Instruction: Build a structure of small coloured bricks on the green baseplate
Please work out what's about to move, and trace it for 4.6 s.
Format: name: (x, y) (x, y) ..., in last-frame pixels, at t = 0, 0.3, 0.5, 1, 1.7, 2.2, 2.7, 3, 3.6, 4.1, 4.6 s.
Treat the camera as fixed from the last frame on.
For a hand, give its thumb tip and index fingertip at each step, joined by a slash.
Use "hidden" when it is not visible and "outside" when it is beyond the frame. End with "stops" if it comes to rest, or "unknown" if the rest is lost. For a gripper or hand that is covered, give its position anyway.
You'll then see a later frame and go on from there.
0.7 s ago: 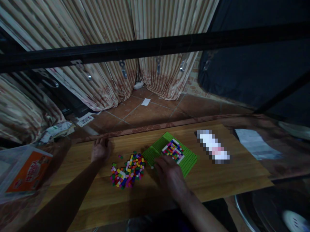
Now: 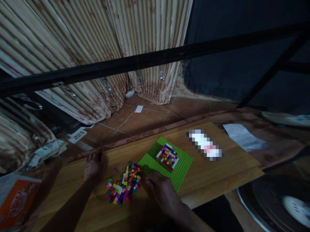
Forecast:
right hand: (148, 181)/(144, 186) (162, 177)/(156, 177) (172, 170)/(165, 168) (150, 182)/(143, 185) (121, 191)/(117, 190) (130, 181)/(125, 181) (123, 186)/(116, 183) (122, 186)/(119, 186) (131, 183)/(124, 182) (133, 176)/(136, 174) (135, 177)/(131, 177)

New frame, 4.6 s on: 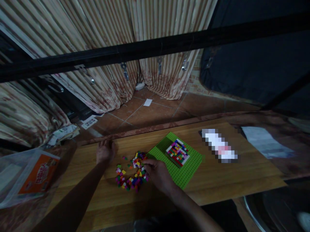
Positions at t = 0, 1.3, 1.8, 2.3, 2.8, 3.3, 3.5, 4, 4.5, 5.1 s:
long white brick: (144, 164) (151, 162) (152, 169) (160, 167) (169, 164) (182, 161) (203, 153) (188, 147) (188, 145) (185, 144)
right hand: (144, 166)/(140, 166) (151, 160)/(148, 165) (143, 170)/(144, 171) (143, 171)/(138, 174) (141, 168)/(136, 173) (178, 165)/(172, 161) (199, 155)/(196, 154) (187, 148)/(186, 148) stops

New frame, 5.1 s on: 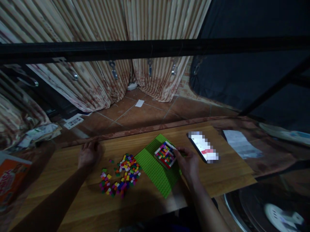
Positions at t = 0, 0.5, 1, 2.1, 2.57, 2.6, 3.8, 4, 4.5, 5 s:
green baseplate with brick structure: (161, 163) (161, 163) (161, 163) (164, 159) (168, 156) (169, 156) (164, 164) stops
long white brick: (172, 147) (172, 147) (172, 147) (162, 145) stops
right hand: (175, 150)/(175, 150) (174, 149)/(175, 150) (173, 150)/(174, 150) (170, 159)/(179, 142) (176, 157)/(178, 137) (177, 157)/(178, 137) (136, 187)/(129, 186) (126, 189)/(122, 187) (125, 190)/(124, 188) (124, 189)/(122, 189)

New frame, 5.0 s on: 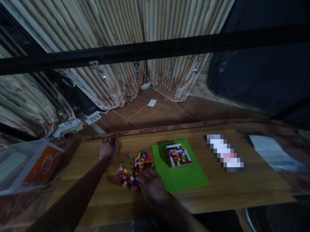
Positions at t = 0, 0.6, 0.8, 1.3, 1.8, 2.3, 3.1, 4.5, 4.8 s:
right hand: (139, 183)/(137, 183) (143, 177)/(137, 172) (144, 178)/(139, 179) (146, 177)/(140, 178) (149, 175)/(142, 171) (149, 174)/(142, 170) (151, 171)/(145, 167) (187, 145)/(184, 143) (185, 147)/(183, 146)

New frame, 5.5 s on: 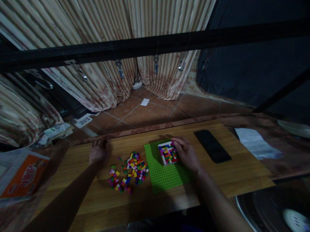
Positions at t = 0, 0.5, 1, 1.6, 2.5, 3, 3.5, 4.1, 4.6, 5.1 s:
small dark red brick: hidden hidden hidden hidden hidden hidden hidden (168, 157) (172, 136) (168, 137)
right hand: (175, 142)/(171, 139) (173, 145)/(170, 140) (175, 145)/(173, 141) (174, 146)/(172, 142) (175, 148)/(175, 140) (154, 174)/(149, 177) (148, 172)/(145, 175) (174, 160)/(169, 158) (176, 141)/(170, 135) (175, 141)/(165, 137)

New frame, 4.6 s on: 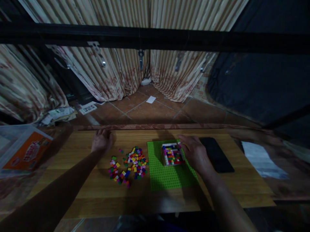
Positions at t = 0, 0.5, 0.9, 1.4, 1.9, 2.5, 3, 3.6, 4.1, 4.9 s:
small dark red brick: (178, 137) (174, 138) (174, 139) (178, 138) (177, 141) stops
right hand: (182, 144)/(176, 136) (180, 143)/(171, 138) (180, 143)/(171, 139) (181, 143)/(175, 137) (179, 143)/(175, 143) (178, 142)/(175, 144) (178, 142)/(174, 143) stops

